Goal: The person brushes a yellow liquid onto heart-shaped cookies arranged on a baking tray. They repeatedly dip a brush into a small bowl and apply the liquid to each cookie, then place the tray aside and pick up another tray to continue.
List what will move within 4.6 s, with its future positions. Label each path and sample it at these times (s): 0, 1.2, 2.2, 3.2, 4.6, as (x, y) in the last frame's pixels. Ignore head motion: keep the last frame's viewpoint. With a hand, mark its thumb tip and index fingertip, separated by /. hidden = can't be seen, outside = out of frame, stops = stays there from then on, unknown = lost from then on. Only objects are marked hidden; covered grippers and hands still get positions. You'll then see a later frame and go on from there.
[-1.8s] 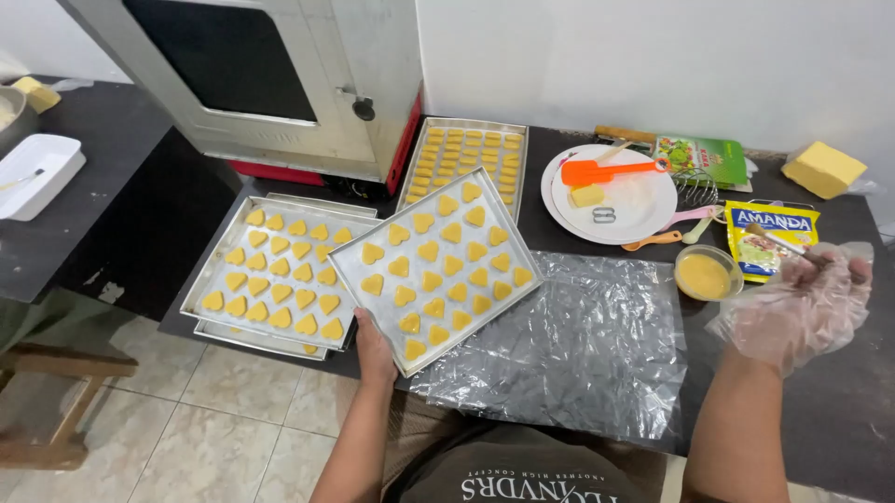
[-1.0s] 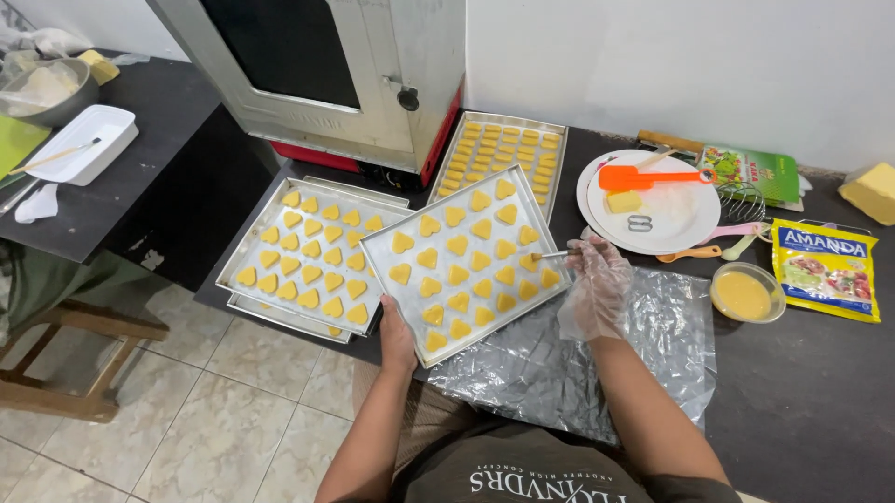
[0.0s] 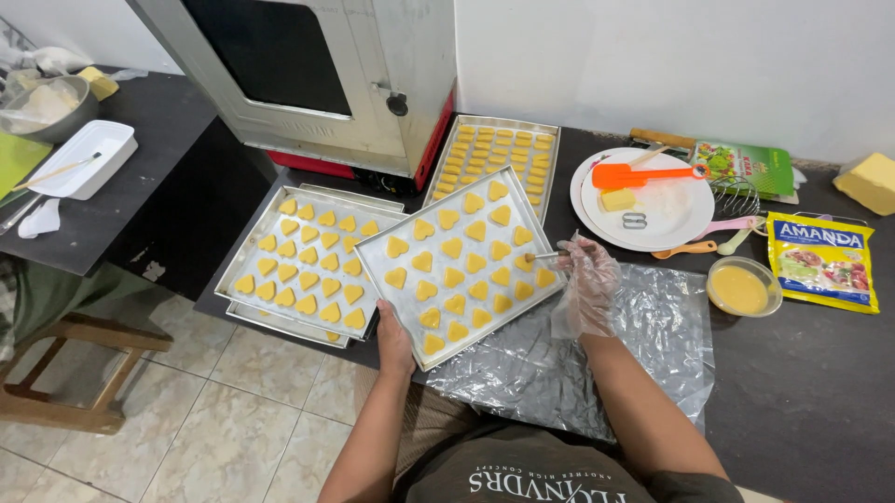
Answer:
small pastry brush: (552, 254) (560, 256) (556, 257) (552, 264) (838, 288)
right hand: (570, 245)/(577, 243) (576, 245)/(584, 245) (578, 249)/(584, 246) (574, 252)/(580, 250) outside

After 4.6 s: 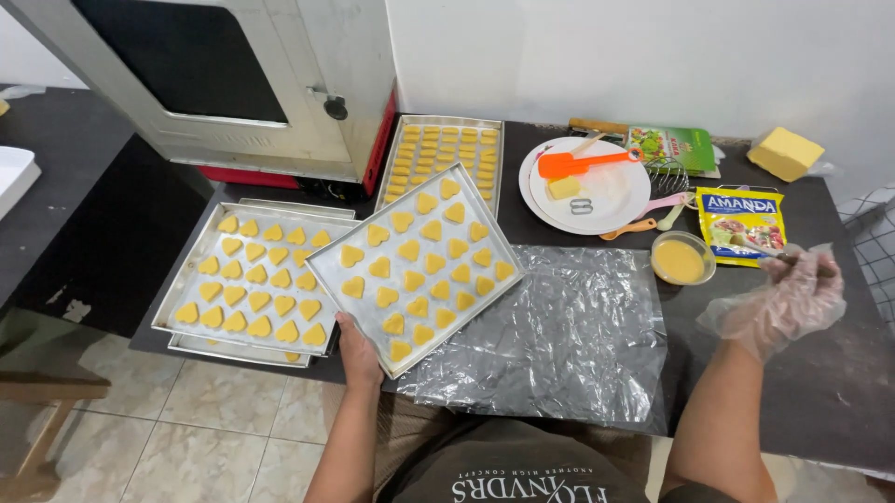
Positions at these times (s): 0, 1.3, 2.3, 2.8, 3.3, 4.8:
small pastry brush: (762, 250) (711, 263) (749, 263) (752, 254) (559, 260) (430, 339)
left hand: (338, 316)/(356, 294) (335, 316)/(352, 295) (333, 316)/(352, 296) (335, 317)/(360, 300) (340, 305)/(374, 294) (343, 310)/(374, 297)
right hand: (812, 253)/(822, 253) (732, 258)/(731, 247) (771, 258)/(772, 258) (766, 254)/(791, 266) (593, 258)/(595, 251) (446, 333)/(449, 330)

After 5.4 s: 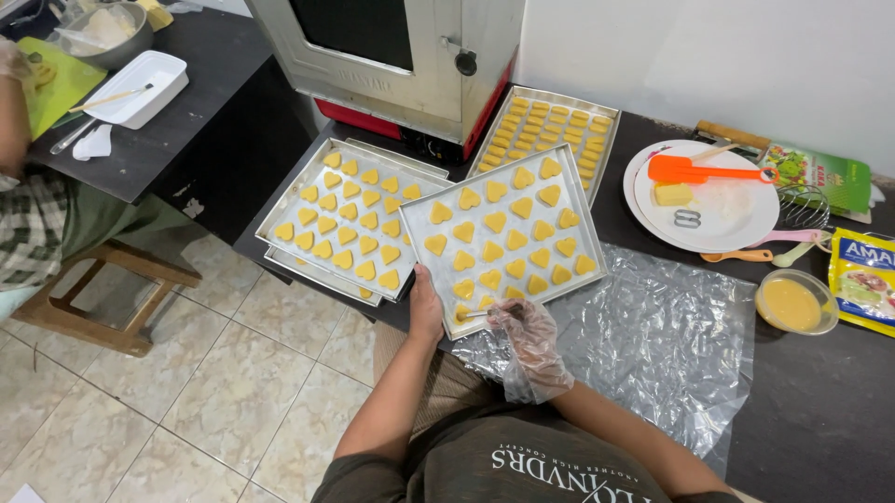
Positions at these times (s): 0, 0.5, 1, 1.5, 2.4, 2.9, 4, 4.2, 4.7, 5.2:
small pastry brush: (485, 313) (486, 314) (491, 312) (483, 312) (509, 302) (840, 270) (821, 309) (843, 310) (857, 318) (869, 322)
right hand: (500, 310)/(503, 308) (498, 313)/(504, 308) (505, 309)/(510, 305) (500, 314)/(503, 309) (535, 300)/(537, 295) outside (847, 317)/(847, 299) (870, 314)/(871, 307) outside outside

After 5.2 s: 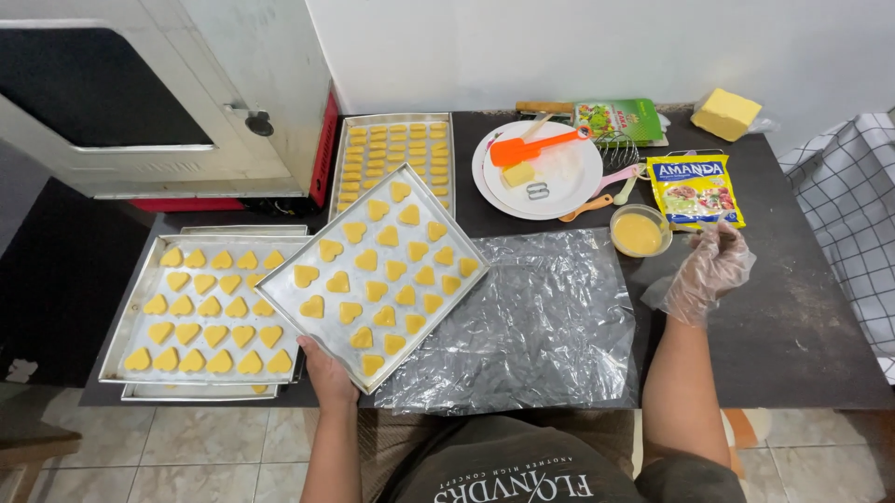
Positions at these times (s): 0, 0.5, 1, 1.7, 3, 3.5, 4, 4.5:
small pastry brush: (695, 231) (620, 219) (422, 324) (419, 332) (429, 329) (424, 339) (427, 327) (431, 311)
left hand: (297, 339)/(319, 314) (304, 338)/(327, 312) (304, 327)/(340, 310) (306, 330)/(342, 310) (304, 328)/(343, 310) (303, 331)/(344, 311) (300, 328)/(340, 308) (301, 329)/(337, 309)
right hand: (719, 228)/(719, 226) (637, 210)/(641, 215) (446, 311)/(449, 303) (438, 324)/(439, 318) (446, 322)/(448, 316) (437, 331)/(438, 324) (445, 318)/(449, 312) (457, 304)/(459, 295)

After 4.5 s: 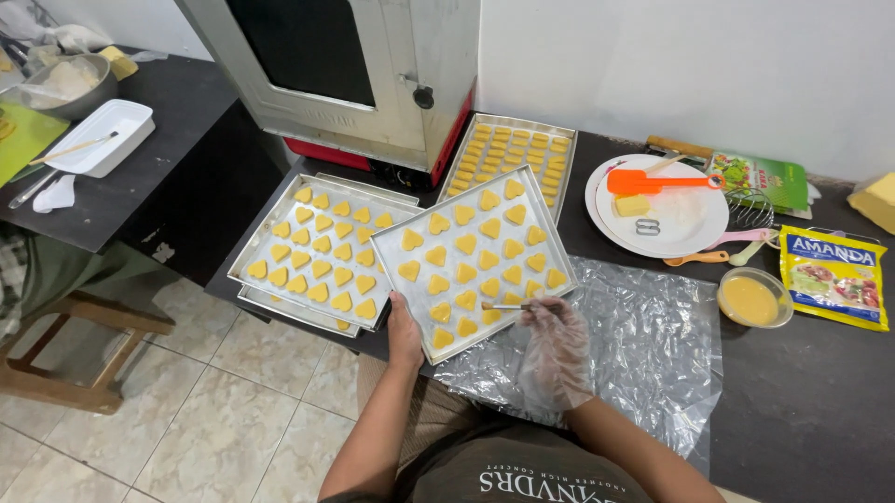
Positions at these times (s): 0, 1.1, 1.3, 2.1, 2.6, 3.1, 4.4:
small pastry brush: (509, 306) (793, 305) (784, 305) (782, 305) (810, 314) (833, 314) (520, 302)
left hand: (392, 283)/(424, 278) (387, 294)/(407, 283) (388, 294)/(406, 280) (387, 292)/(406, 278) (388, 292)/(406, 278) (387, 291)/(405, 276) (397, 283)/(429, 278)
right hand: (536, 307)/(541, 300) (831, 302)/(842, 300) (813, 296)/(820, 295) (816, 307)/(820, 293) (843, 309)/(856, 310) (863, 323)/(874, 312) (542, 298)/(548, 293)

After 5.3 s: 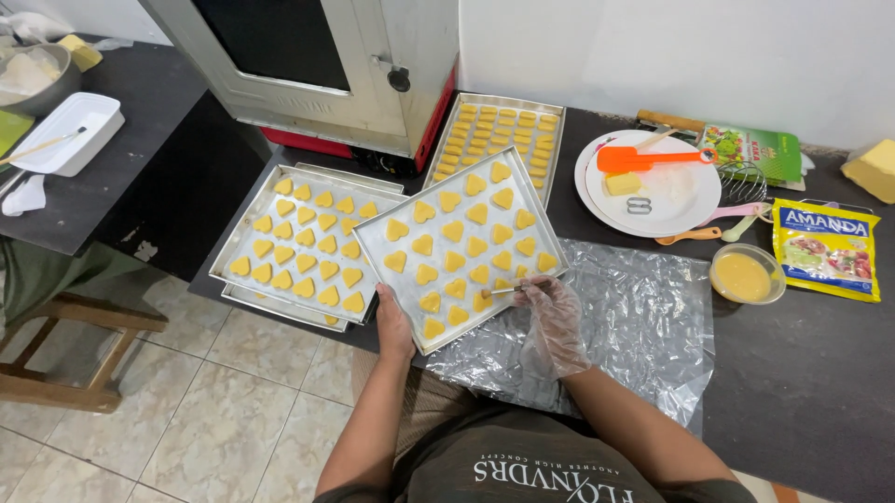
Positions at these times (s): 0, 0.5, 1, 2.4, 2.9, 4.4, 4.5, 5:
small pastry brush: (509, 289) (499, 301) (510, 294) (500, 297) (509, 296) (876, 303) (876, 303) (834, 287)
right hand: (530, 286)/(533, 282) (515, 293)/(519, 289) (529, 287)/(534, 285) (522, 292)/(524, 288) (526, 290)/(531, 286) outside outside (886, 304)/outside

